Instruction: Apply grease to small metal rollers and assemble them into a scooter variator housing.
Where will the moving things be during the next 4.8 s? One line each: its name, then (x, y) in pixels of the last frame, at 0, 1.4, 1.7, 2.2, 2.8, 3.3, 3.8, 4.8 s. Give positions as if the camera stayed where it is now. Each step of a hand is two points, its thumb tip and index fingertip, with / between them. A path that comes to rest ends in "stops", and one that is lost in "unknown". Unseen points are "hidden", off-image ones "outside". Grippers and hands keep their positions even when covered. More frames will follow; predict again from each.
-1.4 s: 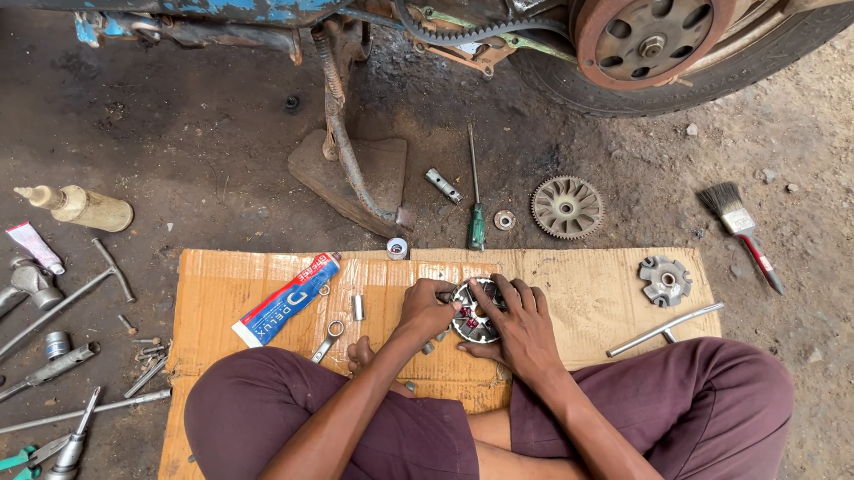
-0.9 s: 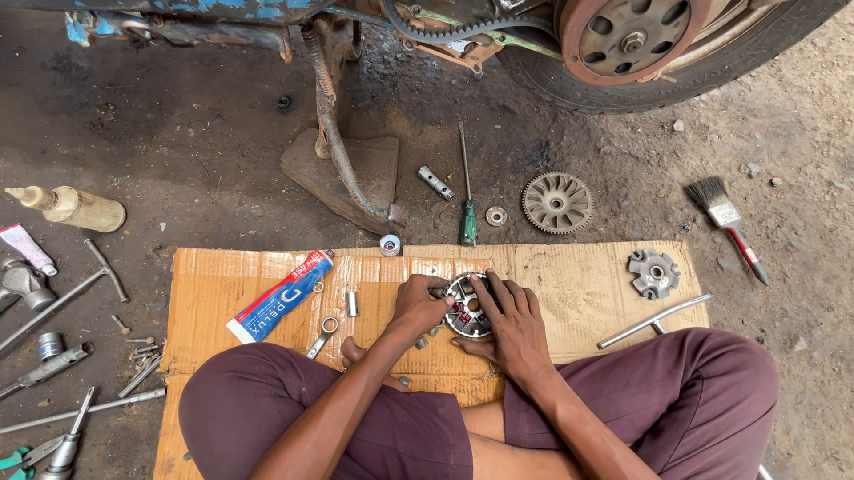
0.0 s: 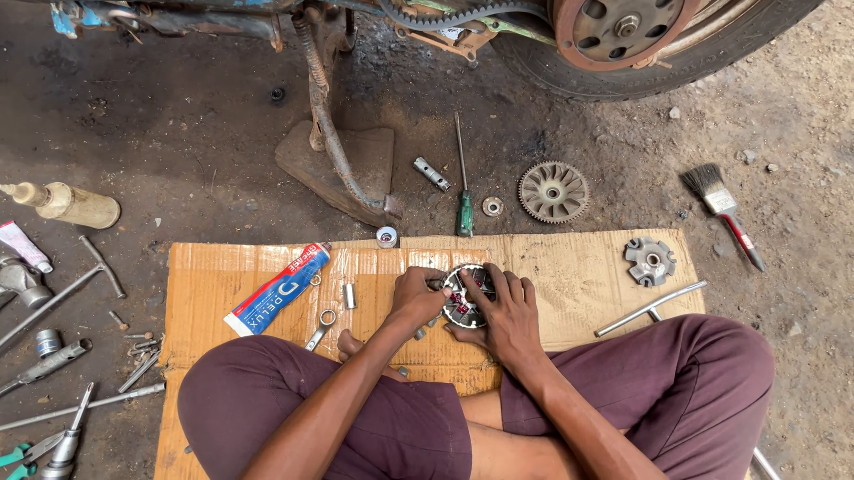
left hand: (449, 291)/(442, 280) (429, 307)/(426, 297) (450, 299)/(442, 294) (452, 295)/(438, 279) (456, 311)/(440, 300) stops
right hand: (450, 333)/(464, 270) (484, 310)/(485, 292) (469, 326)/(473, 298) (491, 298)/(495, 275) (478, 292)/(471, 272) (483, 292)/(474, 275) (454, 332)/(471, 279) (451, 343)/(471, 289)

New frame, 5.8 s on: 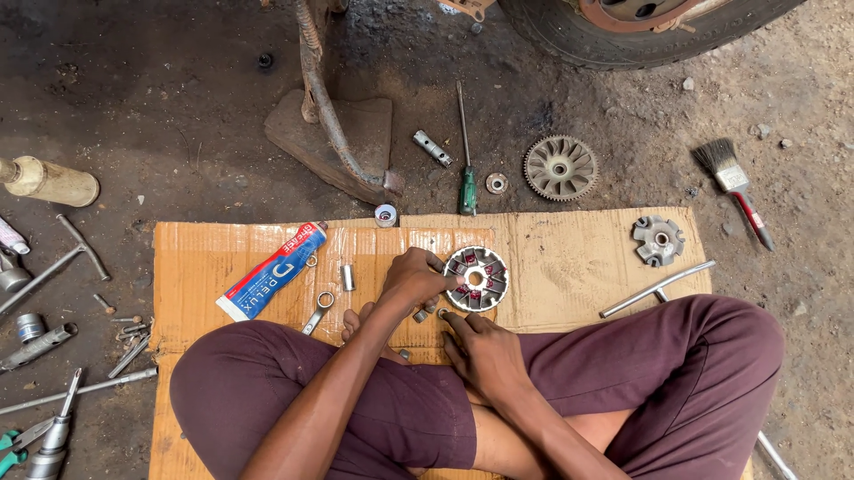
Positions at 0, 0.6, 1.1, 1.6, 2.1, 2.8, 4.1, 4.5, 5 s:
small metal roller: (443, 315) (496, 282) (479, 288) (476, 276) hidden hidden hidden hidden hidden
left hand: (461, 283)/(439, 278) (451, 296)/(435, 285) (454, 302)/(437, 301) (453, 302)/(435, 300) (455, 303)/(434, 296) (454, 302)/(437, 297) (452, 302)/(435, 299) (444, 296)/(439, 301) (444, 295)/(439, 304)
right hand: (448, 342)/(449, 314) (493, 293)/(501, 260) (480, 274)/(475, 255) (475, 276)/(477, 249) (486, 276)/(484, 259) (479, 272)/(473, 255) (466, 281)/(469, 247) (465, 306)/(477, 265) (451, 322)/(474, 265)

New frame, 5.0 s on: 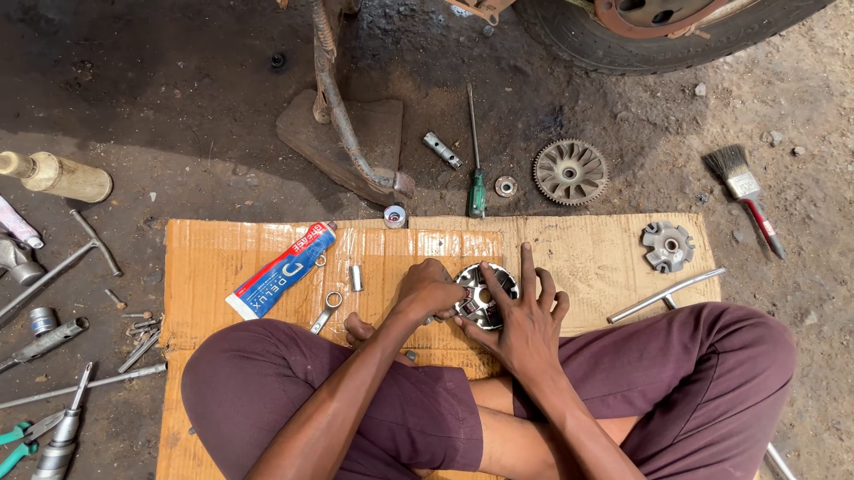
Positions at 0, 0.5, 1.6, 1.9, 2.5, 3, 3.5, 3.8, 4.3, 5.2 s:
round variator housing: (486, 295) (489, 295) (480, 270) (478, 268) (478, 271) (480, 271) stops
small metal roller: (440, 312) (440, 312) (442, 318) (490, 267) (481, 260) hidden hidden hidden hidden hidden
left hand: (453, 297)/(448, 306) (460, 293)/(455, 302) (450, 250)/(442, 242) (454, 278)/(443, 262) (453, 285)/(445, 264) stops
right hand: (460, 324)/(484, 268) (458, 328)/(485, 268) (447, 329)/(448, 308) (491, 277)/(493, 257) (484, 261)/(485, 242) (500, 270)/(482, 246) (492, 283)/(486, 245) (472, 282)/(476, 252) (475, 280)/(482, 256) (484, 281)/(488, 260)

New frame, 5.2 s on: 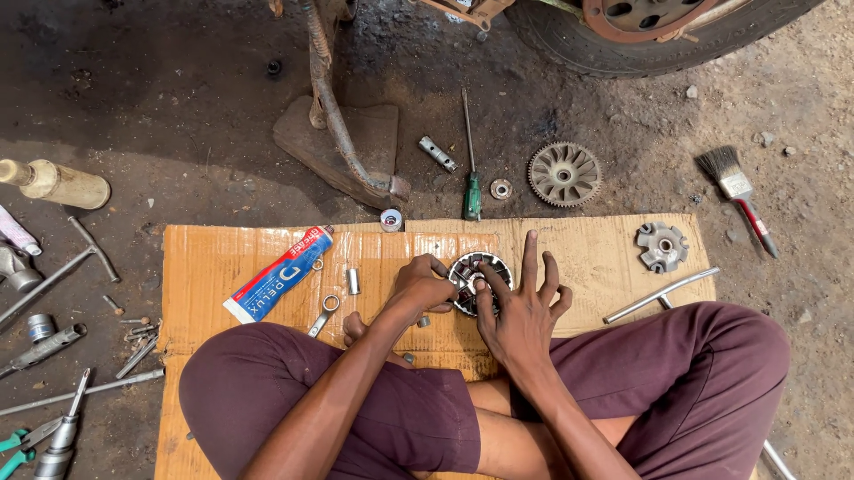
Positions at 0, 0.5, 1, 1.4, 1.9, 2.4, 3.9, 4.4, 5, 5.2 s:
small metal roller: (423, 321) (423, 321) (423, 321) (448, 338) (489, 377) (474, 374) hidden hidden hidden hidden
left hand: (454, 296)/(443, 276) (453, 294)/(445, 284) (450, 287)/(432, 287) (456, 307)/(435, 307) (450, 316)/(446, 254) (455, 326)/(452, 264) (467, 326)/(453, 261) (464, 323)/(454, 262) (462, 316)/(454, 249) (466, 328)/(452, 251)
right hand: (481, 288)/(485, 267) (512, 311)/(511, 291) (419, 327)/(439, 315) (443, 349)/(453, 336) (499, 357)/(509, 323) (470, 371)/(479, 352) (485, 278)/(476, 250) (474, 303)/(482, 250) (471, 310)/(479, 260) (492, 319)/(514, 264)

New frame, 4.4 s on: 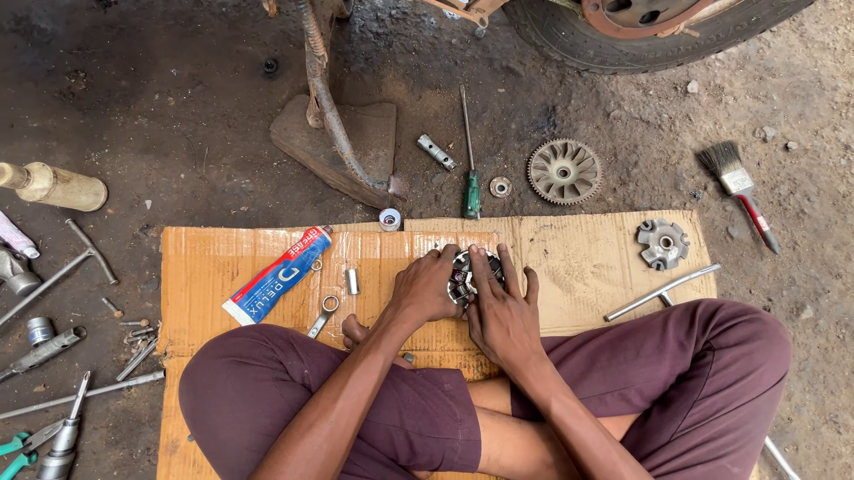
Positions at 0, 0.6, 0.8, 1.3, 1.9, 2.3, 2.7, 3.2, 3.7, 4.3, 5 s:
small metal roller: (407, 357) (407, 357) (407, 357) (407, 357) (429, 356) (516, 293) (487, 271) (479, 270) (480, 270) hidden hidden
left hand: (462, 320)/(452, 259) (460, 313)/(453, 246) (465, 325)/(450, 248) (464, 323)/(447, 243) (460, 323)/(453, 244) (476, 329)/(436, 248) (471, 329)/(450, 270) stops
right hand: (472, 300)/(480, 247) (469, 307)/(478, 257) (490, 316)/(512, 261) (457, 375)/(424, 356) (439, 368)/(431, 351) (509, 304)/(523, 300) (482, 279)/(499, 271) (477, 281)/(492, 271) (476, 278)/(488, 259) (472, 299)/(479, 267) (473, 300)/(481, 273)

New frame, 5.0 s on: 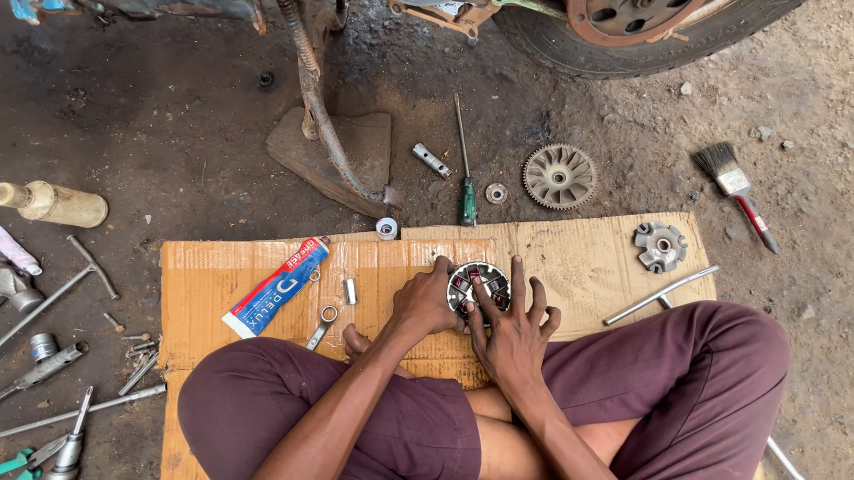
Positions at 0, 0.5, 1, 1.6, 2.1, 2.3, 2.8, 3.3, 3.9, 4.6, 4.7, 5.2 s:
shiny metal sleeve: (350, 292) (350, 292) (350, 292) (350, 292) (406, 344) (422, 340) stops
notched metal ramp plate: (659, 247) (659, 247) (659, 247) (659, 247) (659, 247) (654, 246) (610, 269) (617, 276) stops
left hand: (464, 335)/(446, 277) (434, 324)/(420, 271) (334, 242)/(325, 230) (296, 228)/(275, 244) (409, 344)/(393, 320) (428, 329)/(407, 311) (449, 278)/(445, 266) (449, 284)/(445, 277) (448, 285)/(442, 277) (436, 291)/(442, 277) (435, 291)/(442, 277) (450, 278)/(447, 277)
right hand: (468, 309)/(475, 282) (564, 303)/(562, 280) (560, 294)/(560, 275) (564, 294)/(564, 273) (680, 256)/(693, 230) (630, 255)/(680, 210) (588, 286)/(602, 234) (474, 302)/(472, 270) (492, 301)/(480, 280) (482, 310)/(458, 284) (484, 312)/(457, 284) (505, 324)/(472, 303)

